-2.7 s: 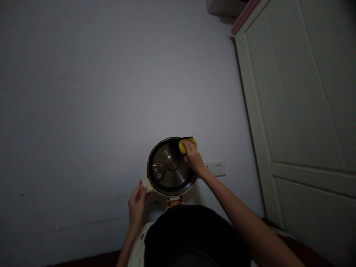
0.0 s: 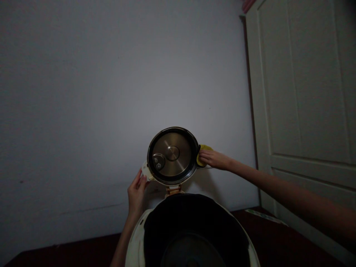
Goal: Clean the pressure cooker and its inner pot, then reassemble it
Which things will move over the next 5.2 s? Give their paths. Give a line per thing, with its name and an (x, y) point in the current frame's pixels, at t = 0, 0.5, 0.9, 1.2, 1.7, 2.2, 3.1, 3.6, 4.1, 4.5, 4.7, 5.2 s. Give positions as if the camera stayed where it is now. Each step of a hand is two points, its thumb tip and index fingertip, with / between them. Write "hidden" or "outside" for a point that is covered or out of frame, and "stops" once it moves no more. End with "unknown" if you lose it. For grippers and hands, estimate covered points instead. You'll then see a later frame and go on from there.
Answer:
yellow and black cleaning cloth: (204, 155) (204, 155) (195, 173) (195, 173) (192, 179) (186, 185) (189, 184) (191, 183) (190, 184) (191, 182) (187, 185) (166, 178)
right hand: (201, 162)/(201, 163) (201, 160)/(199, 162) (194, 176)/(191, 178) (195, 175)/(193, 176) (197, 180)/(189, 178) (190, 185)/(181, 184) unknown

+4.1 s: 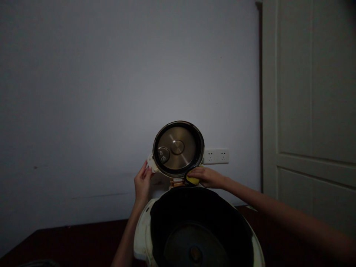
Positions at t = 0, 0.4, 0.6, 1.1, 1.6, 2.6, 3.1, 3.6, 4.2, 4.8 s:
yellow and black cleaning cloth: (193, 177) (195, 175) (191, 178) (170, 170) (170, 166) (261, 194) (276, 240) outside stops
left hand: (151, 167)/(147, 161) (151, 167)/(147, 161) (150, 167)/(147, 161) (150, 167)/(147, 161) (151, 167)/(147, 160) (150, 167)/(145, 160) (152, 168)/(150, 158) (148, 161)/(150, 160) (148, 155)/(150, 158) (151, 157)/(154, 161)
right hand: (197, 181)/(186, 177) (203, 178)/(190, 176) (198, 179)/(185, 177) (169, 179)/(162, 177) (168, 177)/(167, 176) (256, 194)/(253, 187) unknown

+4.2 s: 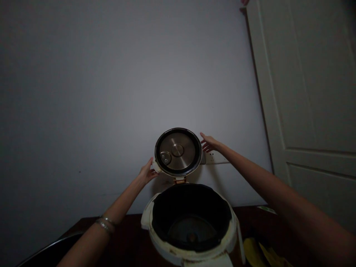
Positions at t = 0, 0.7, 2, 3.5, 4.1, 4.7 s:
white hinged pressure cooker lid: (178, 152) (180, 152) (190, 171) (192, 203) (192, 204) (192, 208)
left hand: (153, 158)/(156, 161) (155, 159)/(159, 163) (153, 180)/(162, 174) (152, 197)/(160, 181) (152, 198)/(160, 181) (150, 203)/(159, 185)
right hand: (201, 134)/(200, 145) (200, 134)/(200, 150) (225, 169)/(220, 175) (234, 205)/(221, 185) (234, 206)/(220, 185) (235, 217)/(221, 189)

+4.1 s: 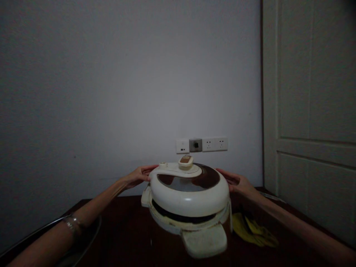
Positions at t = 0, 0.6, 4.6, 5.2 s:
yellow and black cleaning cloth: (253, 230) (253, 230) (249, 226) (246, 221)
brown and white pressure cooker body: (190, 231) (190, 231) (189, 226) (188, 240)
left hand: (150, 181)/(158, 167) (149, 186)/(157, 170) (161, 167)/(156, 177) (144, 164)/(151, 170)
right hand: (227, 187)/(215, 170) (228, 196)/(216, 173) (251, 218)/(244, 206) (249, 222)/(249, 215)

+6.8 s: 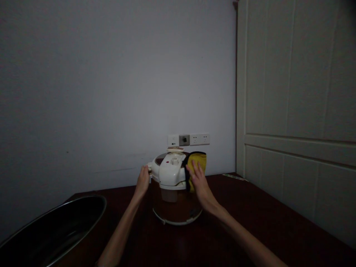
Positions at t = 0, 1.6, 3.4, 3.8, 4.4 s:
yellow and black cleaning cloth: (196, 168) (193, 161) hidden hidden (200, 191)
left hand: (147, 165)/(152, 167) (175, 177)/(164, 160) stops
right hand: (191, 178)/(186, 165) (187, 160)/(186, 160) unknown

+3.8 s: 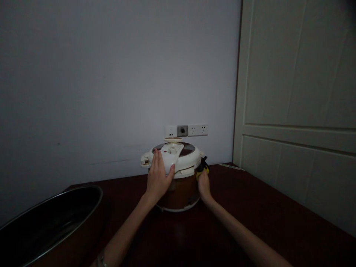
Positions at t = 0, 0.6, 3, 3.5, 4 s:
yellow and black cleaning cloth: hidden (197, 179) hidden (156, 194) (153, 194)

